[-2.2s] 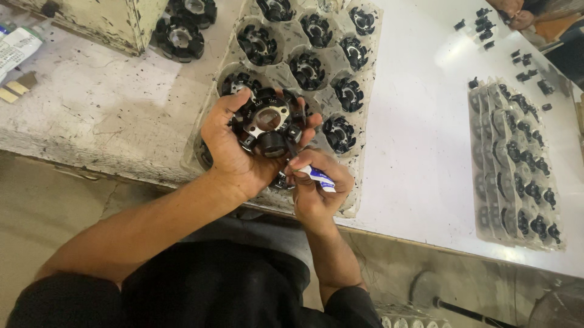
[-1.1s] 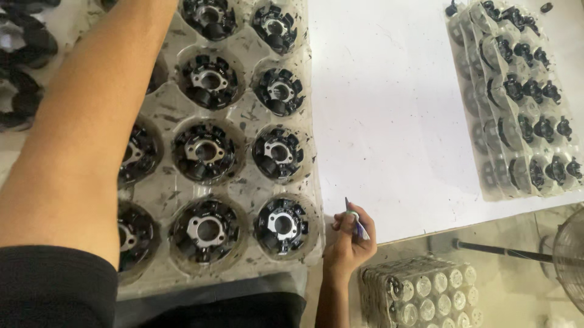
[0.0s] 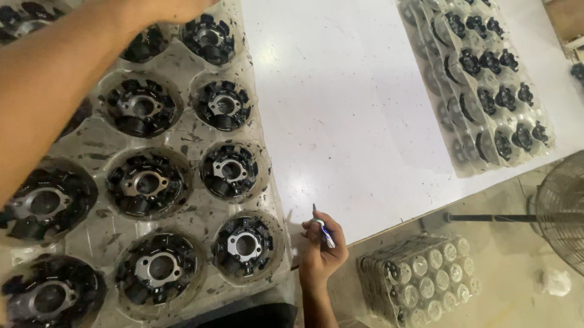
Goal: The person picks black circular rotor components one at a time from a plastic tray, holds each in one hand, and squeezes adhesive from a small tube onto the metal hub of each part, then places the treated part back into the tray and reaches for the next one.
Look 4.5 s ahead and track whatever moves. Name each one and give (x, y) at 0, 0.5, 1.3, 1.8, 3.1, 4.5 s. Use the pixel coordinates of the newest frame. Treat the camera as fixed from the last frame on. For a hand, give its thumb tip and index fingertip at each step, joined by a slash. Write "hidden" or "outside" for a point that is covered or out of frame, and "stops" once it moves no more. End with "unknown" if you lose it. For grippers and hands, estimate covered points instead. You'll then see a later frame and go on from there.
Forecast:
blue and white adhesive tube: (323, 231) (371, 269) (148, 313) (150, 288) (150, 308) (170, 316)
black rotor with metal hub: hidden (62, 107) outside outside outside (41, 300)
left hand: (205, 17)/(186, 12) outside/(10, 62) outside outside outside outside/(31, 259)
right hand: (315, 224)/(317, 214) (360, 267)/(363, 248) (117, 316)/(127, 300) (115, 290)/(129, 278) (114, 306)/(128, 299) (131, 311)/(131, 315)

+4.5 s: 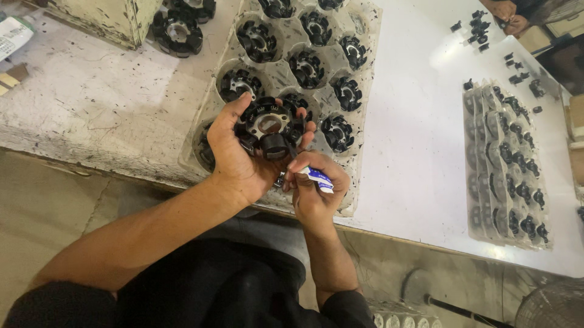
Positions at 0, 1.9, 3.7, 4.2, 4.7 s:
black rotor with metal hub: (268, 128) hidden hidden (366, 16) (366, 16)
right hand: (296, 162)/(294, 165) (364, 198)/(364, 193) (277, 201)/(285, 190) (344, 167)/(352, 151) (321, 85)/(320, 68)

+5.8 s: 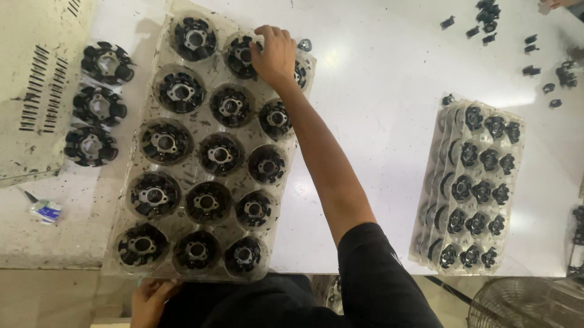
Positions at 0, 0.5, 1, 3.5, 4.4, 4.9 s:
clear plastic tray of rotors: (217, 152) (213, 153) (266, 149) (478, 196) stops
clear plastic tray of rotors: hidden hidden (217, 152) (217, 152) (220, 159) (244, 142)
left hand: (169, 271)/(167, 266) (176, 271)/(154, 262) (189, 224)/(184, 209) (103, 190)/(92, 180) (107, 201)/(107, 196) (129, 226)/(120, 213)

